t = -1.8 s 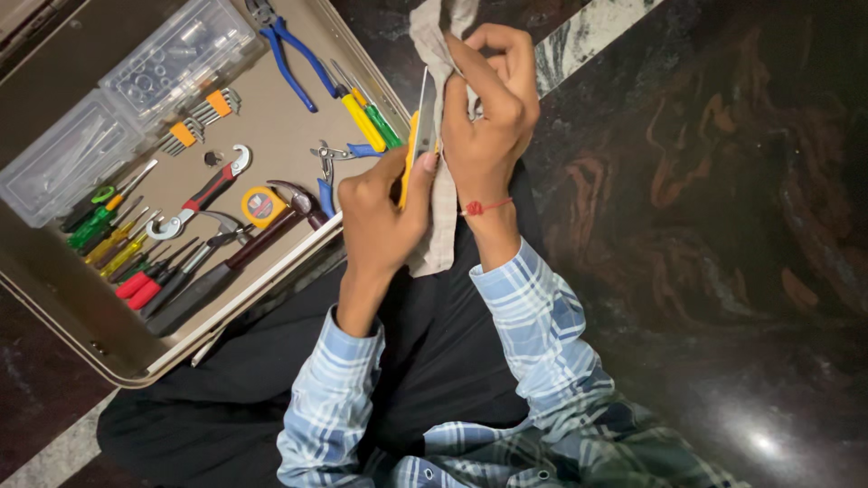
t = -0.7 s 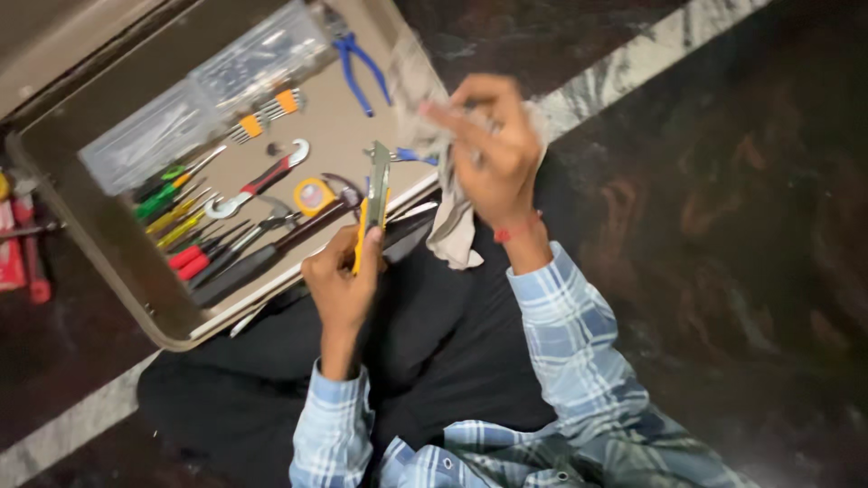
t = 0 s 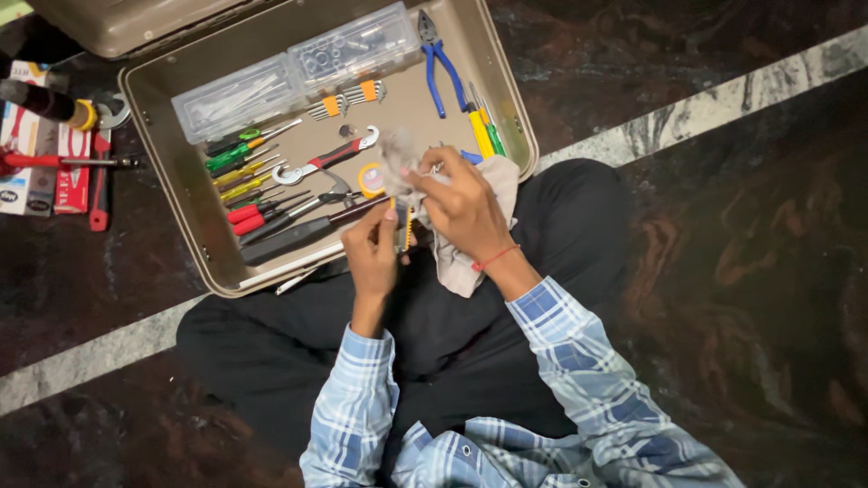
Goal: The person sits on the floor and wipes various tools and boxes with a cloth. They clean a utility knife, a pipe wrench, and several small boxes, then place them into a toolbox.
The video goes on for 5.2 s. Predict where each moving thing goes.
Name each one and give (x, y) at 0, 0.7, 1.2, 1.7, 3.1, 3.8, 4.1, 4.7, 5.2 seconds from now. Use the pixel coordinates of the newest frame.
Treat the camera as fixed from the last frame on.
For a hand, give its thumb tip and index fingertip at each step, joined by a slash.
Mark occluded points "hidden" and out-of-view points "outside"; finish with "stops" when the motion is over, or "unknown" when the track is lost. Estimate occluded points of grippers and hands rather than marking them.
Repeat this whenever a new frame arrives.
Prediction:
yellow utility knife: (403, 214) (368, 178) (398, 207) (402, 208) (381, 179) (383, 190) (396, 193) (386, 195) (381, 185)
beige wiping cloth: (461, 210) (434, 226) (439, 209) (440, 210) (432, 223) (440, 222) (441, 215) (439, 219) (441, 212)
left hand: (393, 211)/(402, 207) (354, 216)/(366, 217) (385, 215)/(402, 207) (403, 217)/(406, 220) (385, 205)/(383, 183) (388, 206)/(383, 181) (402, 208)/(397, 181) (396, 209)/(386, 174) (382, 206)/(368, 175)
right hand: (427, 200)/(401, 177) (395, 238)/(372, 225) (424, 186)/(398, 159) (436, 184)/(414, 156) (415, 209)/(388, 182) (421, 211)/(402, 189) (433, 200)/(419, 179) (435, 192)/(413, 165) (438, 191)/(417, 165)

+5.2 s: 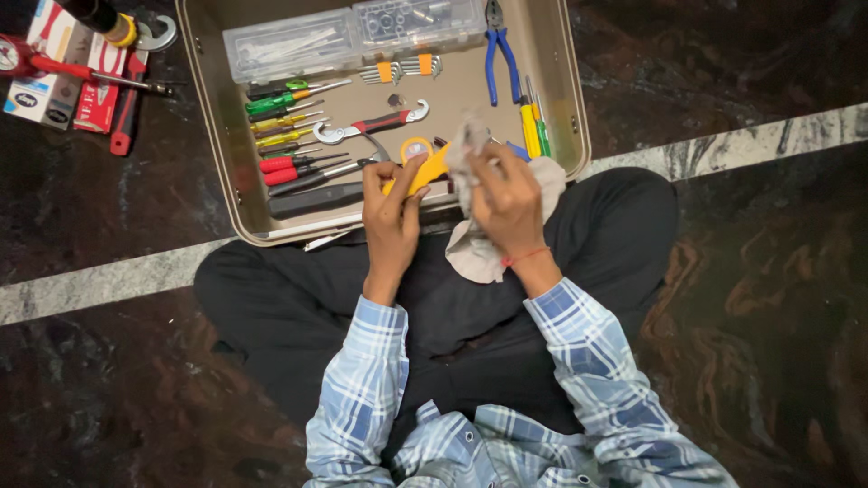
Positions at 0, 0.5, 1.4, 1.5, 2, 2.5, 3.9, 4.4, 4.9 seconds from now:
yellow utility knife: (429, 169) (429, 168) (430, 170) (431, 170) (407, 161) (406, 167) (425, 180) (428, 207) (421, 212)
beige wiping cloth: (483, 206) (482, 202) (473, 211) (472, 210) (460, 218) (458, 221) (470, 203) (466, 218) (462, 219)
left hand: (424, 191)/(420, 157) (427, 188)/(421, 154) (432, 187)/(442, 191) (433, 189)/(443, 193) (410, 178)/(427, 177) (412, 182)/(426, 181) (428, 197)/(438, 203) (426, 197)/(441, 226) (415, 199)/(434, 234)
right hand: (483, 186)/(470, 157) (480, 183)/(473, 156) (488, 176)/(476, 147) (487, 177)/(474, 147) (462, 189)/(449, 167) (462, 189)/(448, 167) (492, 168)/(483, 140) (469, 175)/(460, 160) (465, 188)/(441, 159)

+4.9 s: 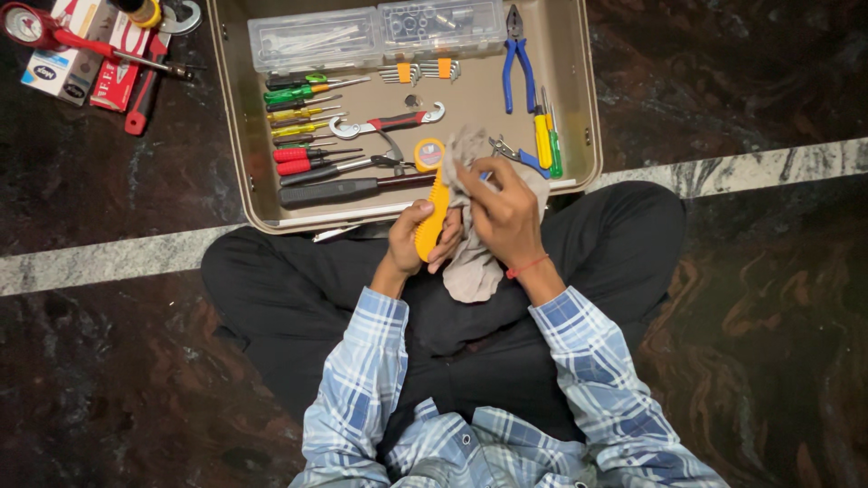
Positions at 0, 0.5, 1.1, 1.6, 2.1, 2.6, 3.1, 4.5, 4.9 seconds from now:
yellow utility knife: (434, 214) (428, 211) (377, 183) (421, 161) (474, 93) (482, 97) (473, 96) stops
beige wiping cloth: (475, 224) (474, 224) (466, 256) (444, 246) (444, 246) (444, 246) (413, 258) (202, 131) (159, 141)
left hand: (427, 202)/(442, 239) (401, 184)/(452, 206) (356, 174)/(391, 190) (436, 181)/(428, 176) (451, 178)/(443, 166) (443, 175)/(438, 168) (405, 164)/(411, 160) (144, 130)/(160, 116) (149, 106)/(135, 114)
right hand: (477, 196)/(457, 165) (458, 218)/(433, 194) (430, 268)/(404, 260) (430, 209)/(441, 186) (474, 123)/(482, 120) (482, 115)/(495, 111) (418, 235)/(424, 212) (156, 128)/(122, 102) (149, 115)/(123, 92)

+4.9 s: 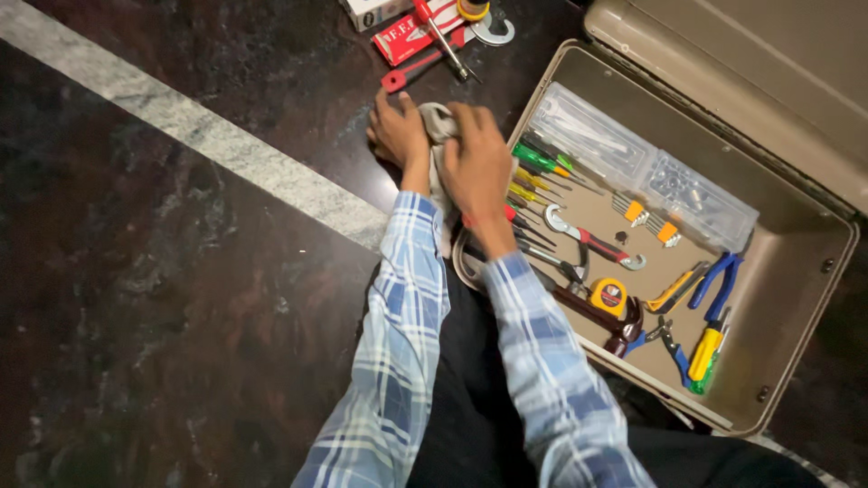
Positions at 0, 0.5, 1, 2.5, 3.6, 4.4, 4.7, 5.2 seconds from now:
beige wiping cloth: (442, 163) (501, 381) (501, 381) (501, 381) (501, 381) (501, 381) (533, 386) (647, 345)
large red and black pipe wrench: (441, 54) (448, 55) (440, 56) (413, 103) (399, 154) (638, 278) (634, 288) (680, 339)
left hand: (405, 98)/(383, 92) (414, 96)/(391, 74) (407, 93)/(392, 78) (384, 119)/(388, 130) (384, 222)/(383, 218) (612, 307)/(610, 313) (605, 310)/(604, 317) (636, 360)/(632, 362)
right hand: (456, 140)/(454, 110) (513, 396)/(489, 380) (416, 258)/(427, 265) (422, 184)/(431, 158) (410, 130)/(397, 130) (600, 368)/(610, 329) (561, 419)/(564, 394) (729, 382)/(731, 356)

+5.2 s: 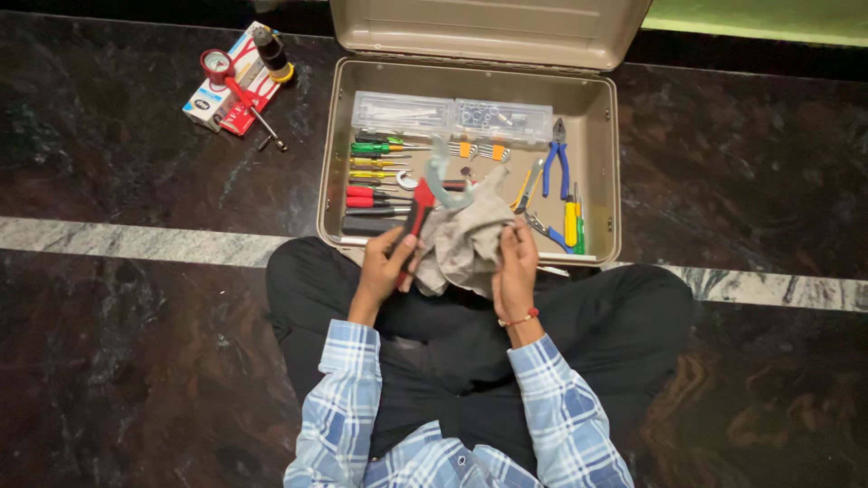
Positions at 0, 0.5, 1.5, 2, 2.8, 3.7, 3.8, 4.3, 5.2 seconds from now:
beige wiping cloth: (468, 241) (495, 251) (483, 252) (476, 247) (473, 256) (437, 257) (437, 253) (449, 248) (452, 241)
large red and black pipe wrench: (423, 206) (471, 250) (473, 253) (467, 242) (468, 239) (439, 211) (451, 212) stops
left hand: (413, 238)/(423, 245) (444, 274)/(438, 273) (452, 275)/(444, 273) (449, 266)/(444, 262) (447, 260)/(440, 279) (412, 242)/(427, 262) (421, 248)/(433, 269) (424, 251)/(435, 267) (441, 256)/(430, 230)
right hand: (506, 229)/(503, 212) (543, 216)/(540, 210) (520, 228)/(514, 223) (495, 230)/(497, 221) (497, 226)/(498, 219) (440, 271)/(424, 235) (450, 265)/(434, 221) (467, 252)/(452, 222) (466, 248)/(456, 218)

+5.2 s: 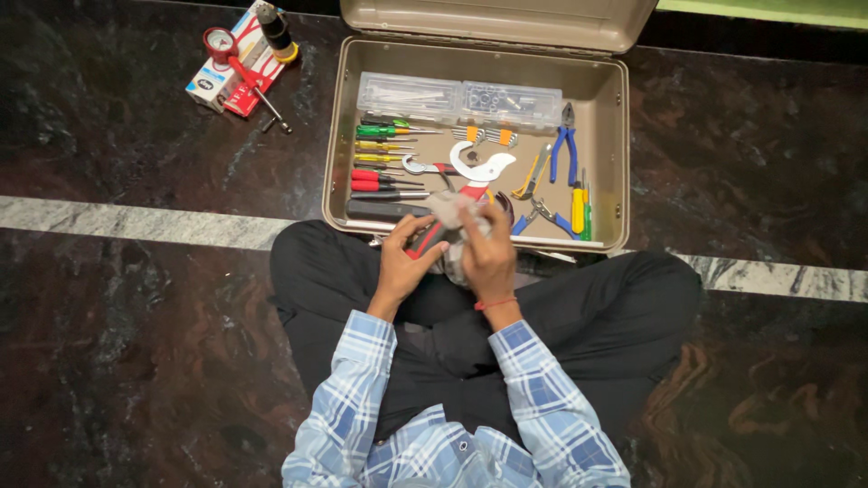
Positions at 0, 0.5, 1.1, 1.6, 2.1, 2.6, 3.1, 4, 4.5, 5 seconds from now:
beige wiping cloth: (457, 230) (451, 238) (447, 241) (461, 244) (440, 246) (449, 247) (433, 253) (455, 255) (445, 246) (452, 248)
large red and black pipe wrench: (458, 206) (456, 215) (454, 212) (487, 212) (464, 187) (459, 182) (392, 215) (381, 213) (385, 213) (394, 215)
left hand: (446, 246)/(435, 219) (442, 247)/(429, 226) (438, 245)/(429, 217) (448, 245)/(449, 258) (428, 238)/(437, 255) (434, 234)/(440, 219) (411, 221)/(417, 217) (379, 212)/(391, 201) (405, 215)/(407, 206) (414, 214)/(418, 205)
right hand: (471, 237)/(462, 206) (465, 246)/(454, 210) (446, 244)/(449, 213) (485, 230)/(487, 213) (435, 246)/(435, 222) (469, 229)/(478, 198) (439, 251)/(434, 223) (477, 221)/(475, 216) (464, 229)/(464, 221) (454, 242)/(442, 219)

